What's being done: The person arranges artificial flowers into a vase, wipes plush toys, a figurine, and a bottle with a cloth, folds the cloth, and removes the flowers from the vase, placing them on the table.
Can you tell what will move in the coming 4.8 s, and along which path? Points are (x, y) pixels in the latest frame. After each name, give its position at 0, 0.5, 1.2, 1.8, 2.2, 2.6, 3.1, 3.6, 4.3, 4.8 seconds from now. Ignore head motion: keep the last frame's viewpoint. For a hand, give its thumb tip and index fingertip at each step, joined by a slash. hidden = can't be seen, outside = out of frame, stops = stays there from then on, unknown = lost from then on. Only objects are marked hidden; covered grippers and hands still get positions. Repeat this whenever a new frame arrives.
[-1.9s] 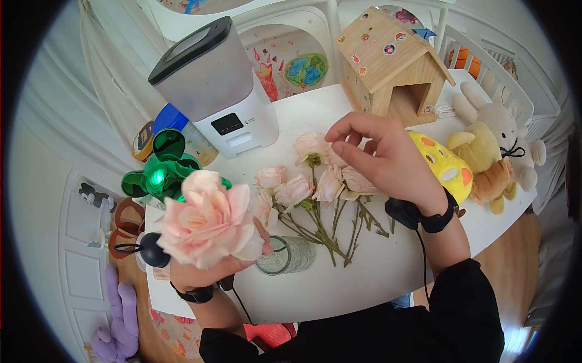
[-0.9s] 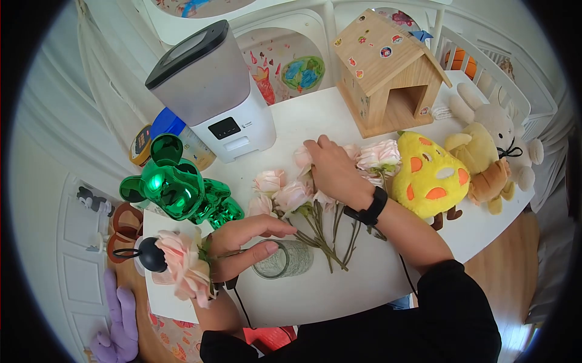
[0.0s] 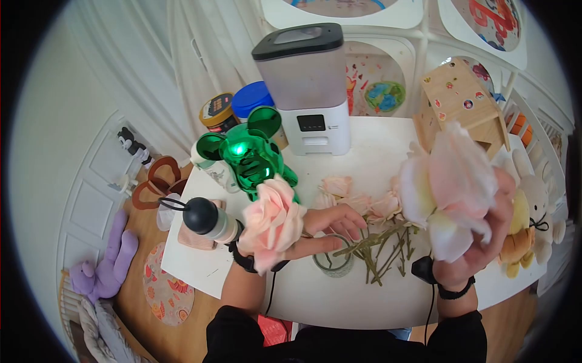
large open pink rose: (450, 191) (337, 211) (310, 218) stops
pink rose with yellow center: (358, 205) hidden hidden (366, 207) (360, 210) (389, 183) (368, 195) (408, 150) (386, 191) (487, 138)
left hand: (343, 247)/(358, 227) (344, 248)/(347, 211) (343, 253)/(364, 231) (336, 215)/(370, 188) (335, 246)/(357, 226) (325, 255)/(336, 235) (332, 227)/(345, 223) (332, 220)/(344, 220) (342, 225)/(352, 230) (324, 219)/(336, 225)
right hand: (436, 224)/(476, 180) (361, 235)/(343, 218) (378, 208)/(372, 181) (379, 205)/(376, 202) (373, 220)/(361, 204) (402, 193)/(399, 177) (387, 201)/(380, 192) (414, 162)/(411, 147) (397, 196)/(390, 181) (488, 180)/(502, 144)

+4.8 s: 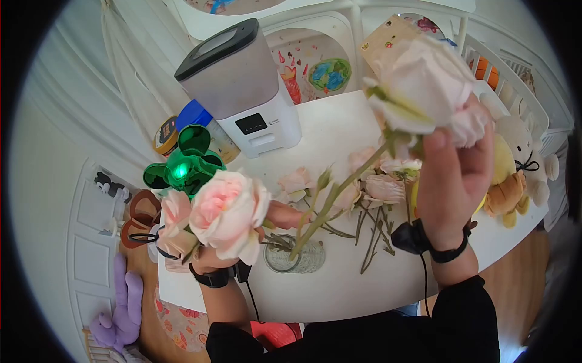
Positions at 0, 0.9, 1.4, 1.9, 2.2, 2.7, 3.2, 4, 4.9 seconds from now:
pink rose with yellow center: (423, 86) (291, 214) (226, 219) (242, 190) stops
pale pink rose with bud: hidden hidden hidden (344, 194) (302, 82) (327, 78) (347, 112) (359, 105) (364, 144)
left hand: (270, 220)/(290, 222) (283, 237)/(280, 206) (295, 248)/(301, 234) (280, 219)/(304, 240) (281, 216)/(309, 235) (269, 221)/(278, 214) (275, 220)/(285, 215) (286, 219)/(301, 222) (299, 223)/(283, 199)
right hand: (433, 138)/(444, 87) (278, 252)/(259, 190) (245, 249)/(213, 213) (341, 230)/(347, 224) (373, 141)/(359, 155) (297, 230)/(294, 221) (294, 231)/(292, 224) (344, 153)/(318, 127) (305, 212)/(295, 199)

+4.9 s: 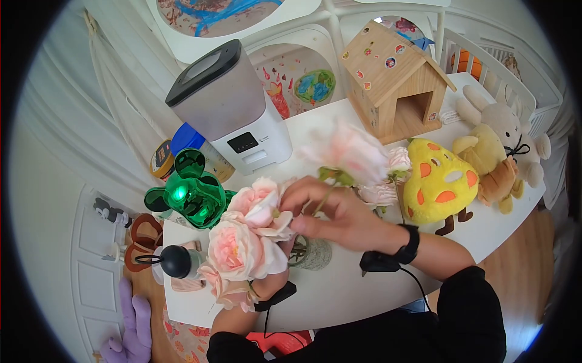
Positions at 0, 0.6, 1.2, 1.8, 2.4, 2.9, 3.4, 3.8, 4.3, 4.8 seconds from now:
pale pink rose with bud: (350, 152) (311, 191) (296, 198) (246, 191) stops
rose with deep pink center: hidden hidden hidden hidden hidden (427, 87) (272, 198) (281, 203) (294, 196) (300, 198)
pale pink rose with leafy stem: (397, 159) (397, 159) (397, 159) (397, 159) (397, 159) (397, 159) (397, 159) (397, 159) (397, 159) (382, 174)
left hand: (295, 233)/(278, 212) (293, 236)/(277, 212) (300, 237)/(285, 208) (294, 250)/(284, 224) (296, 246)/(283, 222) (274, 239)/(257, 217) (280, 240)/(263, 221) (287, 236)/(269, 219) (296, 233)/(291, 216) (310, 234)/(305, 217)
right hand: (298, 221)/(288, 210) (317, 231)/(304, 180) (289, 224)/(285, 168) (293, 189)/(282, 141) (302, 213)/(293, 199) (422, 121)/(436, 69) (300, 222)/(284, 199) (309, 218)/(286, 206) (323, 208)/(294, 179) (396, 166)/(389, 161)

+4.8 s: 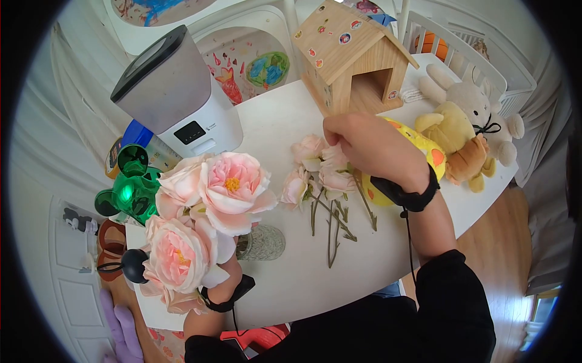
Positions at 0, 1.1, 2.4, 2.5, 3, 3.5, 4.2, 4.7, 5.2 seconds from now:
pink artificial rose: (309, 150) (309, 150) (309, 150) (309, 150) (265, 129) (300, 63) (408, 176) (293, 273) (285, 189)
ruffled pale pink rose: (337, 176) hidden (276, 115) (293, 132) stops
pale pink rose with leafy stem: (336, 155) (366, 139) (340, 153) stops
right hand: (351, 146)/(343, 142) (339, 159)/(325, 146) (323, 190)/(296, 161) (339, 221)/(313, 202) (318, 155)/(305, 135) (326, 145)/(314, 74) (288, 206)/(270, 212) (233, 237)/(229, 224) (232, 228)/(234, 147)

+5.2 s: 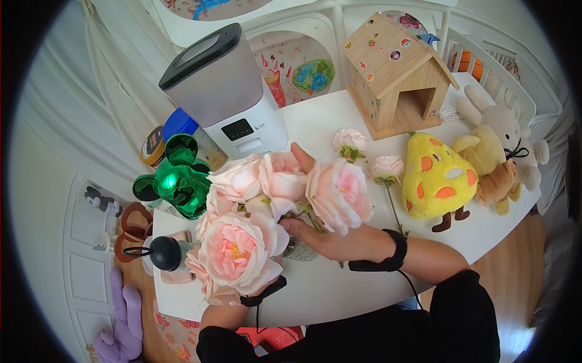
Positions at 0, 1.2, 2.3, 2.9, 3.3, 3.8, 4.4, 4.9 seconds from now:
pink artificial rose: (340, 194) (317, 213) stops
ruffled pale pink rose: (349, 141) (351, 140) (440, 165) (318, 210) (276, 239) (291, 206) (290, 199) (283, 190)
right hand: (283, 227)/(297, 149) (333, 200)/(339, 180) (410, 186)/(429, 113) (317, 235)/(326, 213) (299, 253)/(289, 258) (290, 238)/(304, 200) (287, 229)/(291, 178) (364, 204)/(347, 169)

